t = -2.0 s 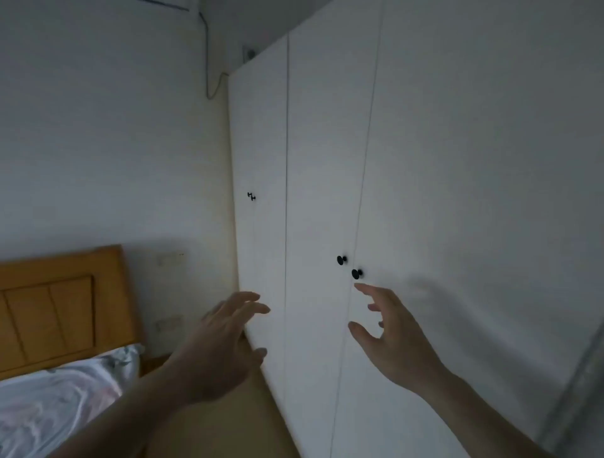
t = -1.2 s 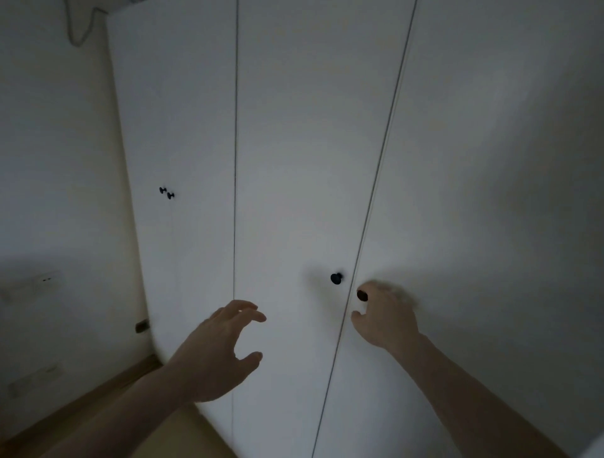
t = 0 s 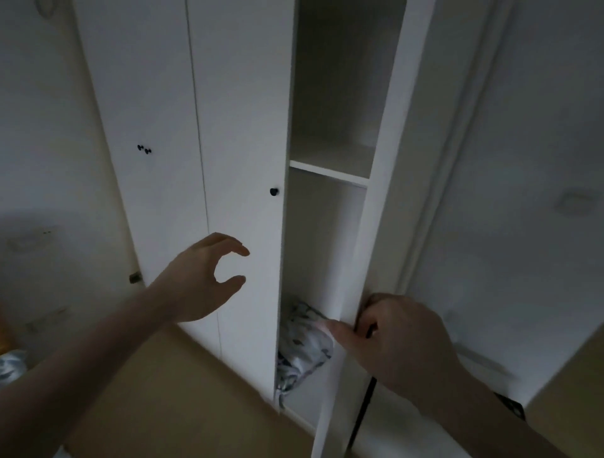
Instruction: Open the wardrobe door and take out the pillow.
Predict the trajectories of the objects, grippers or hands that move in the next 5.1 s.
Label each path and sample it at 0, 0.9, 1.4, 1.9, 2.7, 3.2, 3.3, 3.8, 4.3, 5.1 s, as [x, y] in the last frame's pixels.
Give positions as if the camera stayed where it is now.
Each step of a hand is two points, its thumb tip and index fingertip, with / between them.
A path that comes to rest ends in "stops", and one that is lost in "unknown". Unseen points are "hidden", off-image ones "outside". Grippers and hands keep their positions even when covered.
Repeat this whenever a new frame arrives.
white wardrobe door with black knob: [377, 217] [417, 238] stops
white wardrobe door with black knob: [243, 179] [243, 179] [245, 160] [239, 164] [158, 190] [142, 183] stops
floral pillow: [302, 345] [302, 345] [302, 345] [302, 345] [302, 345] [302, 345] [302, 345] [302, 345] [288, 347] [277, 353]
left hand: [243, 279]/[248, 254] [221, 230]/[226, 208] [264, 207]/[273, 187] [252, 211]/[252, 197] [107, 202]/[100, 197] [181, 265]/[184, 250] [194, 272]/[198, 261] [227, 315]/[229, 312] [232, 366]/[235, 360] [222, 362]/[224, 354]
right hand: [325, 319]/[365, 340] [259, 247]/[272, 223] [277, 217]/[292, 199] [272, 229]/[285, 213] [190, 259]/[197, 244] [227, 286]/[234, 281] [240, 294]/[246, 292] [264, 332]/[265, 332] [267, 370]/[277, 375] [268, 351]/[267, 357]

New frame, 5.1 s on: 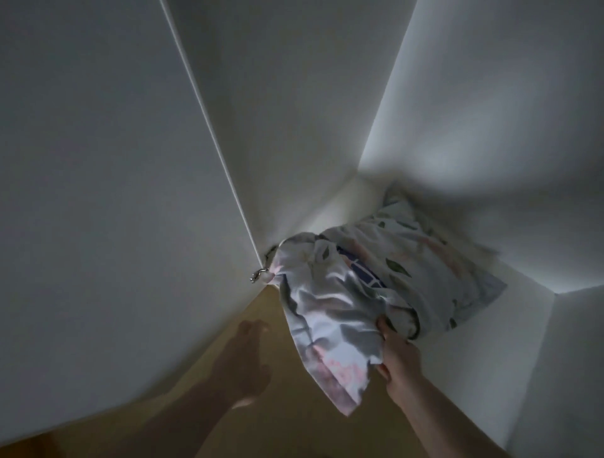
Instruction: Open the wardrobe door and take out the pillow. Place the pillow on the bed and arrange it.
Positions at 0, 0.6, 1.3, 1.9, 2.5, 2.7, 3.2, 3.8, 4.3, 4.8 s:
floral pillow: [373, 288] outside hidden hidden hidden hidden hidden hidden hidden hidden

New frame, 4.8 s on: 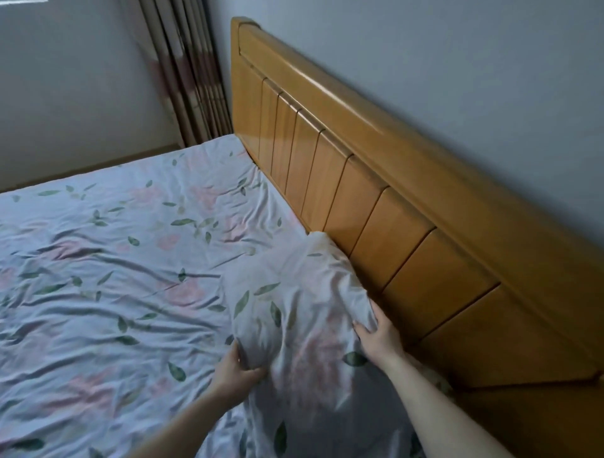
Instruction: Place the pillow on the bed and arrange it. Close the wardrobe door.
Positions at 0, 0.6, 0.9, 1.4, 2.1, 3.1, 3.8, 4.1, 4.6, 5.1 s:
floral pillow: [311, 349] [303, 356] [306, 357] [306, 361] [316, 360] [313, 362] [313, 362] [313, 362] [313, 362] hidden
left hand: [268, 377]/[254, 349] [282, 428]/[287, 384] [281, 423]/[284, 391] [311, 452]/[286, 432] [307, 449]/[312, 396] outside unknown
right hand: [354, 322]/[366, 301] [343, 395]/[350, 371] [350, 415]/[360, 387] [366, 399]/[406, 409] [366, 420]/[380, 389] outside unknown

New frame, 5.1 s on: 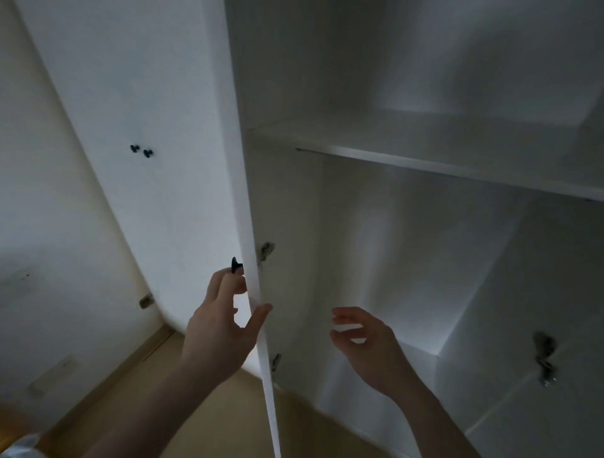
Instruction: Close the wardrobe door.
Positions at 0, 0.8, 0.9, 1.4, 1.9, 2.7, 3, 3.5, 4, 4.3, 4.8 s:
white wardrobe door with black knob: [552, 420] [552, 420] [552, 420] [552, 420] outside outside [545, 170] [505, 152] [439, 187] stops
white wardrobe door with black knob: [243, 208] [300, 176] [309, 178] [326, 151] stops
left hand: [272, 306]/[252, 286] [357, 274]/[363, 228] [363, 275]/[368, 221] [369, 265]/[379, 217] [387, 267]/[393, 213] [338, 259]/[354, 208] [309, 245]/[320, 199] [309, 242]/[318, 199] [267, 233]/[276, 196] [167, 226]/[174, 193] [80, 211]/[79, 181]
right hand: [333, 332]/[331, 315] [512, 308]/[554, 269] [591, 308]/outside unknown

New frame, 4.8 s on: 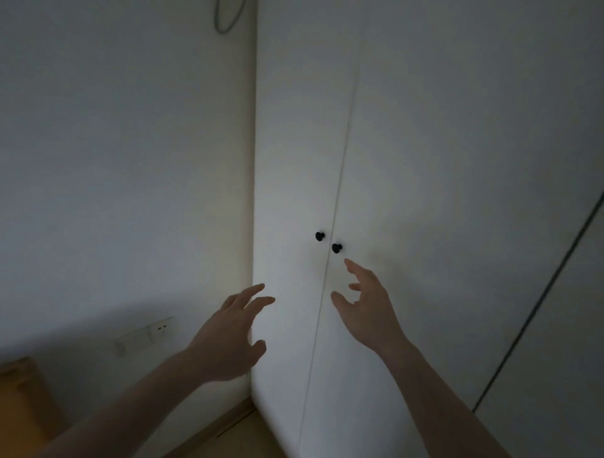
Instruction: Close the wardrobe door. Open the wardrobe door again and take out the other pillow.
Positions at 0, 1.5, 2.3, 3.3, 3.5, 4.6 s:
white wardrobe door with black knob: [448, 236] [369, 233] [385, 353] [323, 292] stops
white wardrobe door with black knob: [297, 222] [297, 222] [297, 222] [280, 207] [271, 211] [194, 217]
left hand: [267, 338]/[275, 293] [283, 251]/[298, 225] [301, 265]/[314, 235] [309, 255]/[316, 238] [301, 255]/[306, 240] [165, 238]/[150, 231]
right hand: [333, 292]/[347, 260] [280, 275]/[287, 267] [303, 411]/[318, 434] [299, 334]/[316, 311] [294, 340]/[306, 318] [240, 329]/[244, 314]

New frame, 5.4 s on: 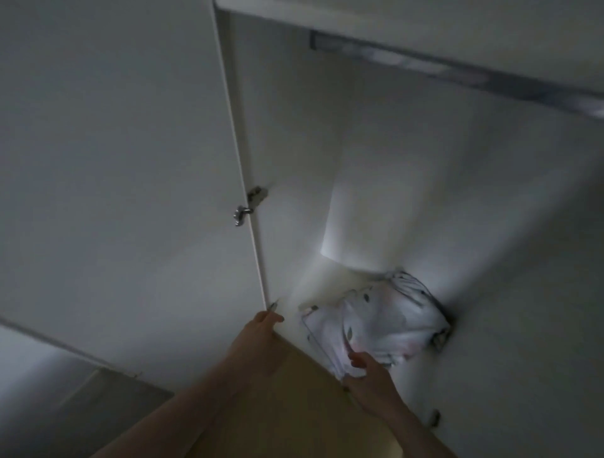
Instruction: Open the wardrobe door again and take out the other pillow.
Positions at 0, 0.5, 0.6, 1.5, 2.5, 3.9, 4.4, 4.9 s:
white wardrobe door with black knob: [123, 189] [123, 189] [123, 189] [123, 189] [123, 189] [121, 158] [219, 162] [302, 105]
floral pillow: [376, 323] [376, 323] [376, 323] [373, 329] [320, 392] outside outside outside
left hand: [285, 347]/[284, 321] [314, 352]/[312, 344] [313, 356]/[311, 353] [308, 350]/[311, 344] [286, 390]/[294, 367] outside [257, 347]/[211, 332] [403, 248]/[409, 234]
right hand: [343, 378]/[348, 355] [365, 370]/[378, 365] [363, 368]/[378, 364] [353, 345]/[359, 355] [356, 368]/[369, 369] outside outside outside

